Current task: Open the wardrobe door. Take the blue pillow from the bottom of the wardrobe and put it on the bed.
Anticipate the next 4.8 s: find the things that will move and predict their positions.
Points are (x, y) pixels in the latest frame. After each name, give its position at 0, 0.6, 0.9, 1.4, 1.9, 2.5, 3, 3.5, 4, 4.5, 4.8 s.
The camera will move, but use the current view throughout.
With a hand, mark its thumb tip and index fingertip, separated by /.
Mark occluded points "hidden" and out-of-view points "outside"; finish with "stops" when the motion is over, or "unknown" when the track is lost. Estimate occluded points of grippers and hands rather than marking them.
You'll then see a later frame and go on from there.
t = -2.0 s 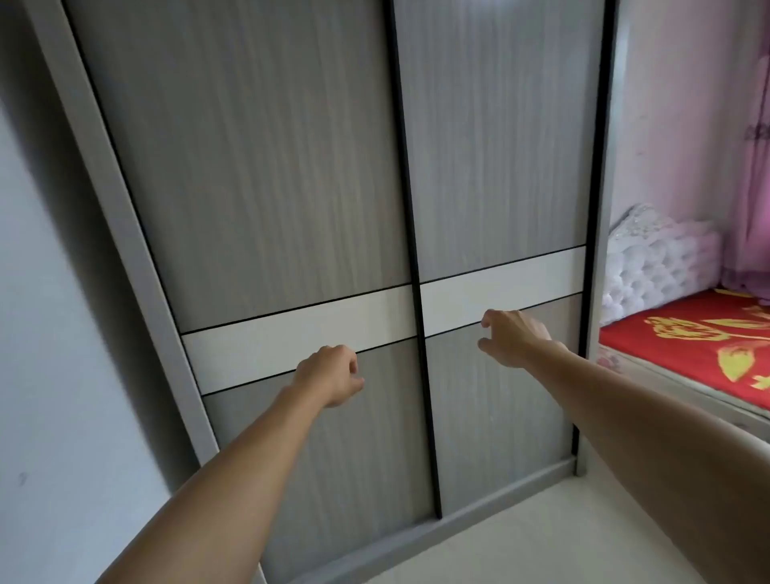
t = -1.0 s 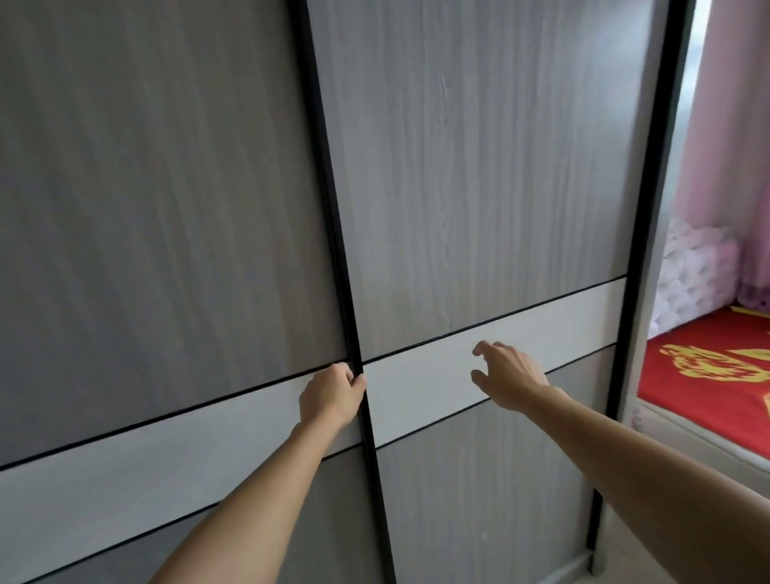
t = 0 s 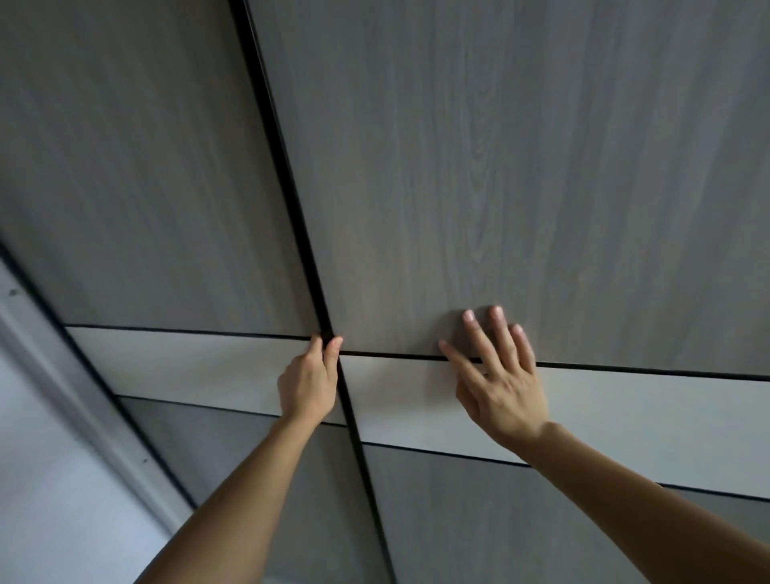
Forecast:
gray wood-grain sliding wardrobe door: (553, 271) (341, 267) (253, 262) (157, 260) (138, 271) (348, 564) stops
blue pillow: hidden hidden hidden hidden hidden (583, 566) (583, 566) (583, 566) (583, 566) (575, 534) (578, 542)
left hand: (335, 338)/(323, 348) (195, 327)/(193, 348) (133, 324)/(131, 347) (91, 329)/(83, 342) (69, 348)/(68, 352) (149, 393)/(147, 397) outside outside outside (547, 573)/(542, 555) (547, 560)/(544, 567)
right hand: (465, 371)/(445, 336) (321, 362)/(294, 335) (258, 360)/(229, 334) (178, 354)/(157, 335) (165, 359)/(138, 323) (212, 446)/(212, 415) outside outside outside outside/(614, 564) (618, 569)/(616, 563)

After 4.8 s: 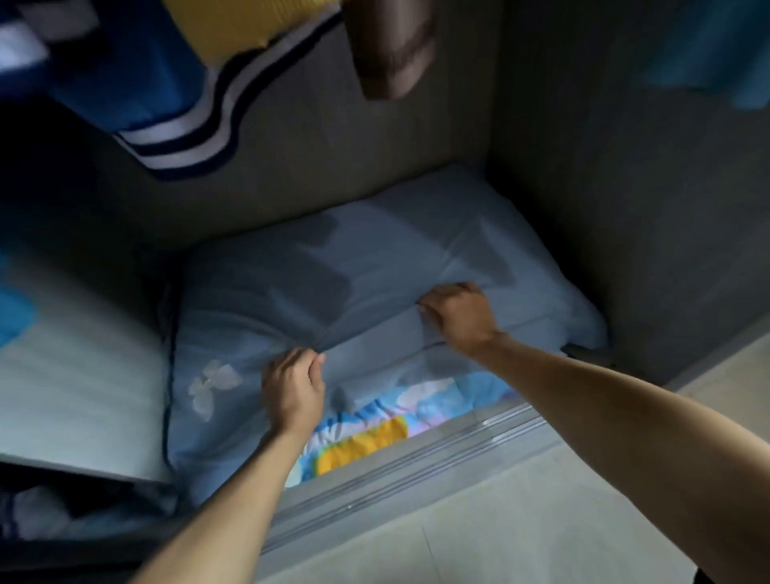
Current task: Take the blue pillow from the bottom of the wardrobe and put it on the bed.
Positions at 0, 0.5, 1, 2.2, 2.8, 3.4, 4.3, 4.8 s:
blue pillow: (367, 307) (401, 343) hidden hidden hidden hidden outside outside
left hand: (314, 361)/(314, 376) (305, 335)/(297, 345) unknown
right hand: (424, 306)/(421, 301) (468, 268)/(479, 276) outside unknown

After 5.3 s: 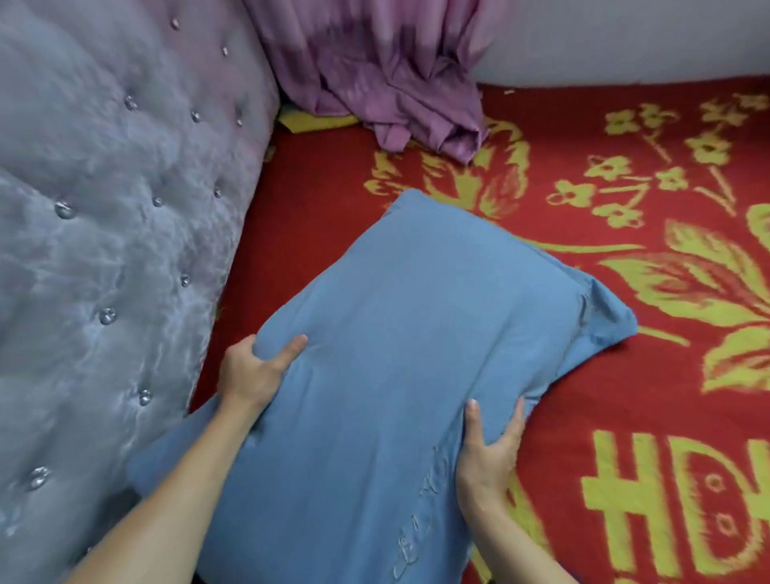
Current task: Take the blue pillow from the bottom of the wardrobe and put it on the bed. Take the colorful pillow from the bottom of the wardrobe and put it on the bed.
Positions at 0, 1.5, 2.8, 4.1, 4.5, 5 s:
blue pillow: (391, 391) (339, 229) (334, 221) stops
left hand: (303, 337)/(283, 350) (248, 294)/(221, 290) outside unknown
right hand: (470, 403)/(517, 395) (350, 273)/(365, 238) outside unknown

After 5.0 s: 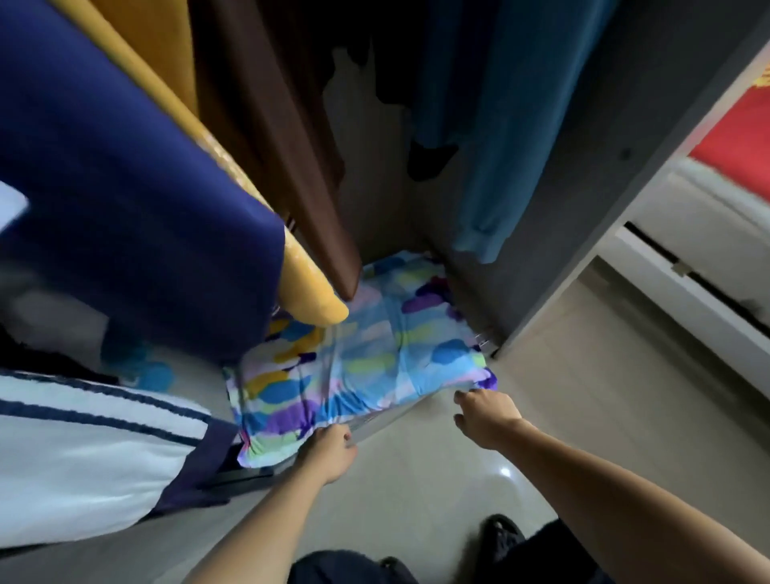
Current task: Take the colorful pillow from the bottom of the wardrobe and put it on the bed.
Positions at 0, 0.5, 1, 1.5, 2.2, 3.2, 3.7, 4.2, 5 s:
colorful patterned pillow: (359, 359) (359, 359) (355, 359) (371, 359) (425, 396) outside hidden outside outside
left hand: (355, 446)/(350, 441) (347, 418)/(338, 395) (331, 407)/(319, 384) (330, 378)/(320, 366) (317, 440)/(308, 414) outside outside outside outside
right hand: (457, 413)/(463, 403) (396, 405)/(382, 371) (389, 370)/(388, 351) (404, 335)/(413, 319) (500, 353)/(511, 331) outside unknown

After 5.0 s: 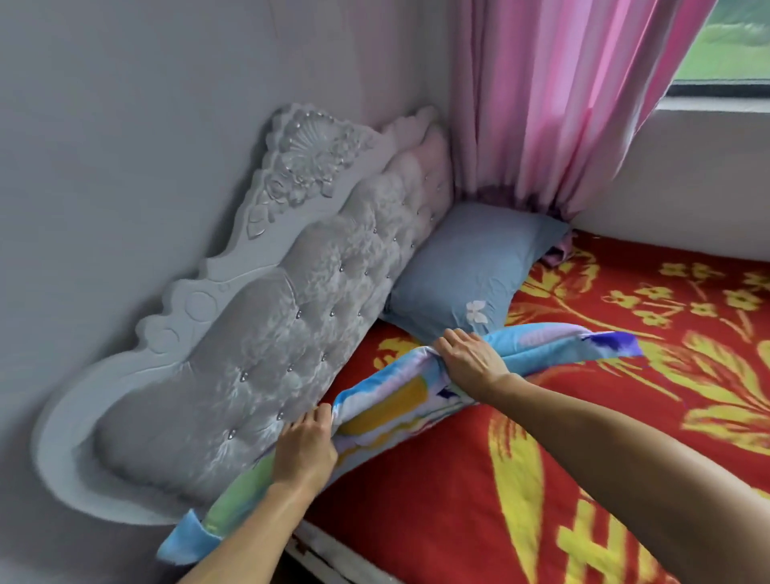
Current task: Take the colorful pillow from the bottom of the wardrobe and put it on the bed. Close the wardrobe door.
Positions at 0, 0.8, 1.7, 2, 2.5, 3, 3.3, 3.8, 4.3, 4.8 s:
colorful patterned pillow: (403, 397) (408, 400) (392, 407) (385, 413) (385, 418) outside stops
left hand: (334, 454)/(326, 434) (412, 452)/(408, 439) (346, 400)/(322, 406) (341, 411)/(326, 392) (343, 436)/(340, 418) (335, 507)/(327, 504) outside outside unknown
right hand: (445, 363)/(442, 351) (489, 406)/(478, 401) (431, 396)/(464, 396) (417, 419)/(435, 393) (417, 439)/(426, 416) (427, 468)/(434, 460) (423, 546)/(424, 529) outside unknown

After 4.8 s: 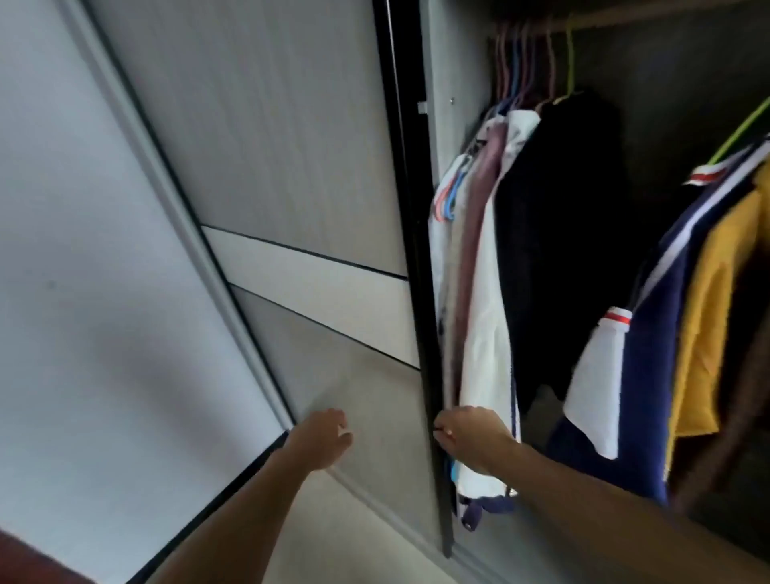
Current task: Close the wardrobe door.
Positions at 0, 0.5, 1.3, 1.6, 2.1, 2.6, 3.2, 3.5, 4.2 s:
gray wood-grain sliding wardrobe door: (307, 211) (294, 187) (300, 193) (303, 190) (351, 188) (457, 211) (625, 232) (705, 232) outside
left hand: (348, 431)/(344, 426) (302, 284)/(294, 260) (312, 292)/(312, 255) (318, 302)/(334, 274) (351, 287)/(380, 276) (458, 317)/(481, 299) (606, 356)/(662, 343) (670, 377)/(737, 373) outside
right hand: (437, 427)/(442, 429) (362, 338)/(350, 317) (415, 344)/(399, 298) (430, 357)/(424, 309) (489, 398)/(510, 337) (593, 382)/(673, 384) outside outside outside

